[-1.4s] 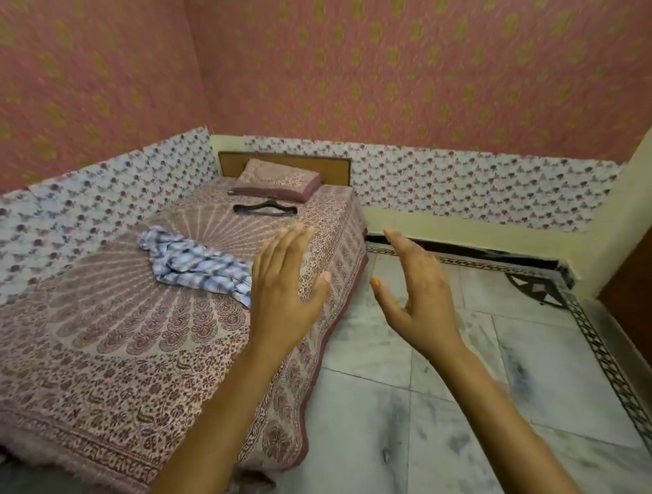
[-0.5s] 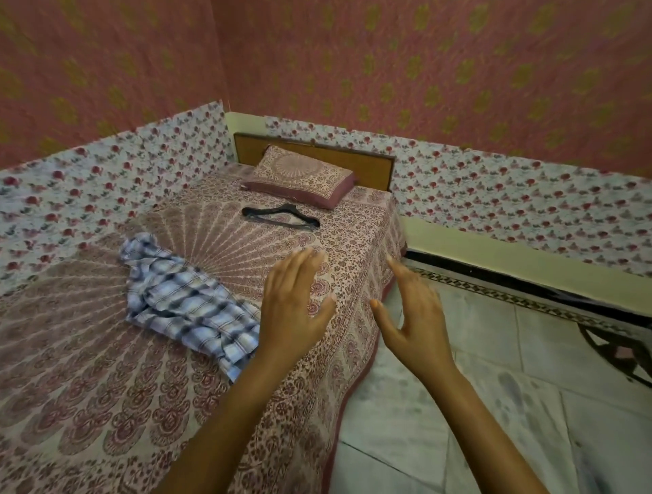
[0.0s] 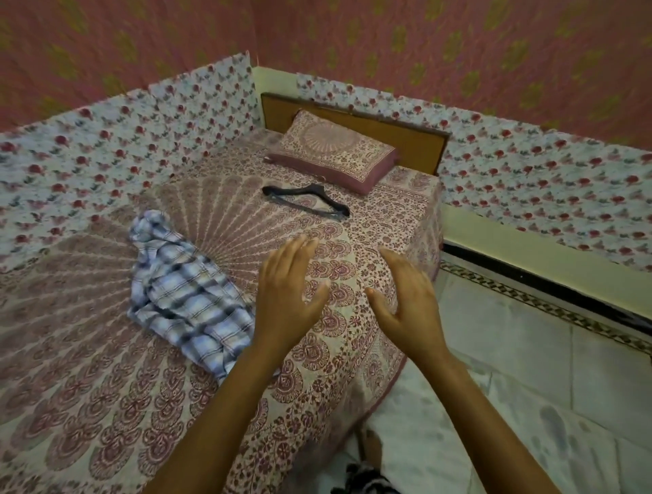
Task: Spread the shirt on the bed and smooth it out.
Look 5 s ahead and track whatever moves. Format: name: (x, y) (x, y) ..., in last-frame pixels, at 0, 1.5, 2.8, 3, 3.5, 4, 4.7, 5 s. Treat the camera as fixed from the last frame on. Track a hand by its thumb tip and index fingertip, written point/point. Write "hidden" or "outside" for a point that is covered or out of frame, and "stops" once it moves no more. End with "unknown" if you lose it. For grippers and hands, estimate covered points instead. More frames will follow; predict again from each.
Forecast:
blue plaid shirt: (188, 298) (188, 298) (185, 258) (178, 233) (168, 174) (220, 150) (302, 146) (302, 141)
left hand: (327, 277)/(315, 236) (163, 244)/(158, 246) (154, 224)/(156, 221) (136, 207)/(139, 203) (112, 166)/(107, 165) (163, 133)/(147, 122) (188, 110)/(184, 112) (153, 49)/(167, 58)
right hand: (368, 285)/(378, 247) (189, 232)/(188, 227) (174, 190)/(170, 195) (147, 162)/(165, 166) (117, 48)/(106, 49) outside outside outside

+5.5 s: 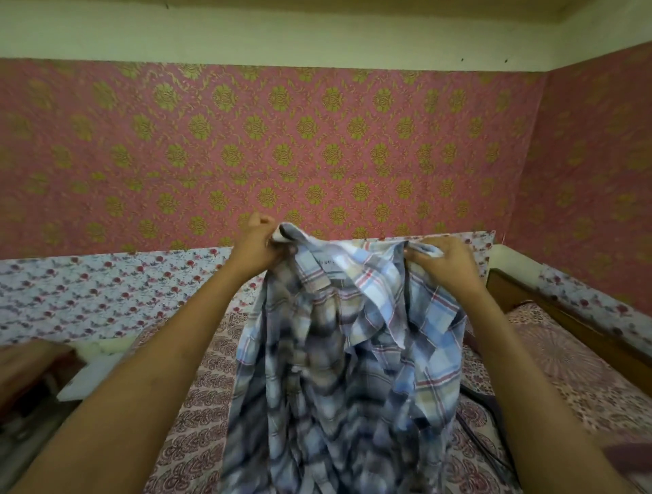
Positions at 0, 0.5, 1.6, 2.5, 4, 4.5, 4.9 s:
blue plaid shirt: (346, 392) (356, 355) (333, 370) (334, 398) (322, 403) (325, 402) (321, 405)
left hand: (291, 244)/(287, 238) (289, 162)/(290, 161) (308, 307)/(304, 309) (307, 376)/(307, 373) (277, 467)/(276, 464) (259, 477)/(267, 455) (209, 457)/(212, 452)
right hand: (401, 248)/(422, 270) (424, 189)/(417, 188) (366, 307)/(377, 314) (343, 389)/(346, 387) (312, 456)/(313, 454) (311, 465)/(336, 441) (333, 466)/(327, 455)

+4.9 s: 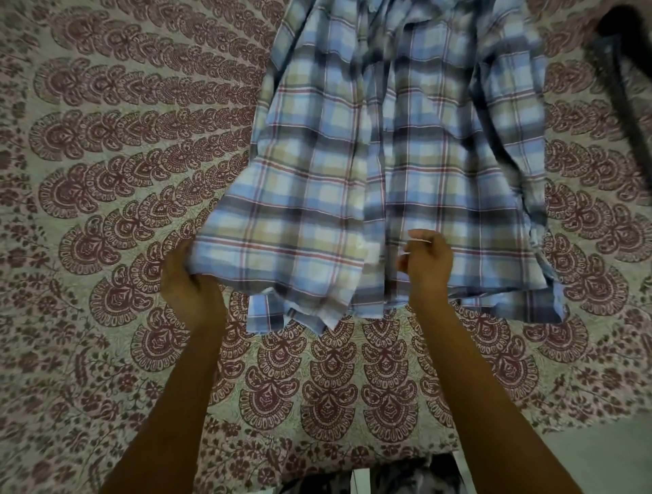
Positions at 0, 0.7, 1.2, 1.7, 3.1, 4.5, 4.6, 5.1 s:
blue plaid shirt: (387, 143) (387, 155) (386, 154) (398, 157) (354, 159) (311, 140) (323, 139) (303, 140)
left hand: (193, 258)/(195, 244) (227, 269)/(223, 244) (235, 269)/(233, 246) (254, 275)/(243, 256) (30, 193)/(35, 193) (51, 219)/(53, 209) (75, 242)/(82, 234) (47, 235)/(26, 229)
right hand: (414, 247)/(408, 237) (338, 279)/(337, 284) (373, 251)/(365, 260) (412, 264)/(430, 248) (164, 263)/(178, 265) (280, 267)/(293, 244) (278, 272)/(294, 256) (223, 297)/(235, 283)

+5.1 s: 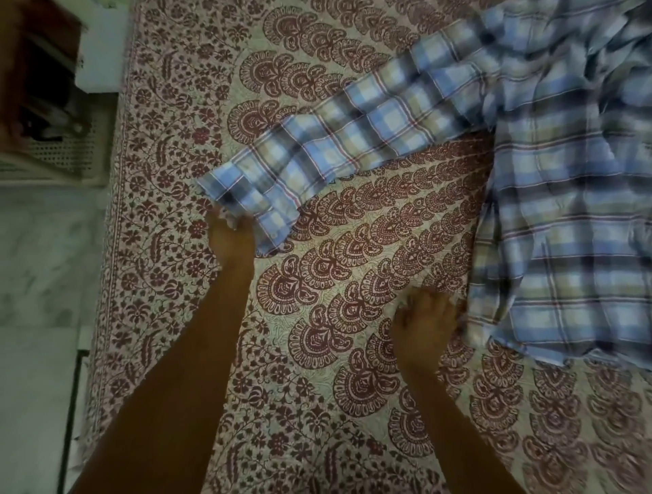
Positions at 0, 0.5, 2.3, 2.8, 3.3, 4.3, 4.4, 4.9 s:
blue plaid shirt: (565, 173) (500, 164) (541, 183) (580, 194) (615, 204) (621, 214) (630, 215) (611, 198)
left hand: (243, 215)/(221, 205) (253, 205)/(257, 194) (244, 223)/(237, 232) unknown
right hand: (408, 311)/(409, 298) (287, 207)/(269, 215) (345, 277)/(340, 271) (432, 284)/(424, 277) (531, 328)/(527, 321) (565, 337)/(561, 324) (583, 344)/(571, 320) (548, 377)/(555, 355)

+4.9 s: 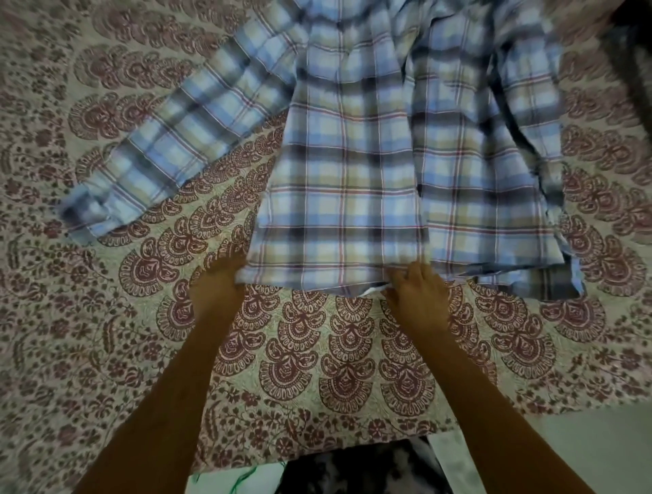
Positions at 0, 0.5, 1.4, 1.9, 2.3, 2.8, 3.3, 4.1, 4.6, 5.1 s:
blue plaid shirt: (402, 132) (394, 142) (389, 140) (388, 148) (393, 147) (400, 130) (400, 144) (389, 134) (385, 130) (381, 120)
left hand: (236, 273)/(242, 258) (211, 268)/(211, 252) (205, 283)/(201, 269) (208, 291)/(216, 286) (224, 298)/(231, 297) (260, 147)/(264, 155) (288, 162)/(292, 163) (252, 119)/(256, 115) unknown
right hand: (394, 304)/(398, 284) (388, 297)/(401, 256) (392, 305)/(390, 295) (377, 279)/(390, 280) (397, 304)/(409, 306) (427, 205)/(462, 200) (439, 253)/(463, 256) (379, 140)/(397, 130) (381, 48)/(414, 52) (379, 22)/(417, 4)

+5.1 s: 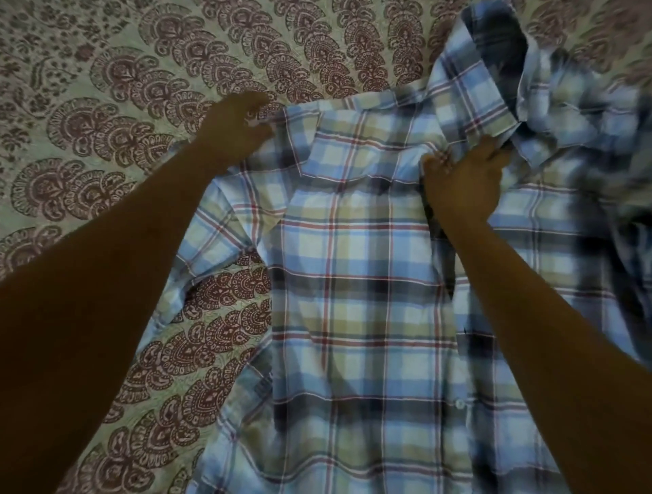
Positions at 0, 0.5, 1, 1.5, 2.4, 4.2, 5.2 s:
blue plaid shirt: (428, 285) (427, 276) (427, 272) (424, 261) (439, 331) (378, 325) (380, 375)
left hand: (272, 125)/(266, 97) (296, 93)/(285, 97) (293, 102)/(292, 99) (275, 105)/(288, 89) (263, 390)/(238, 347) outside (149, 290)/(151, 246)
right hand: (432, 155)/(490, 135) (457, 87)/(465, 91) unknown

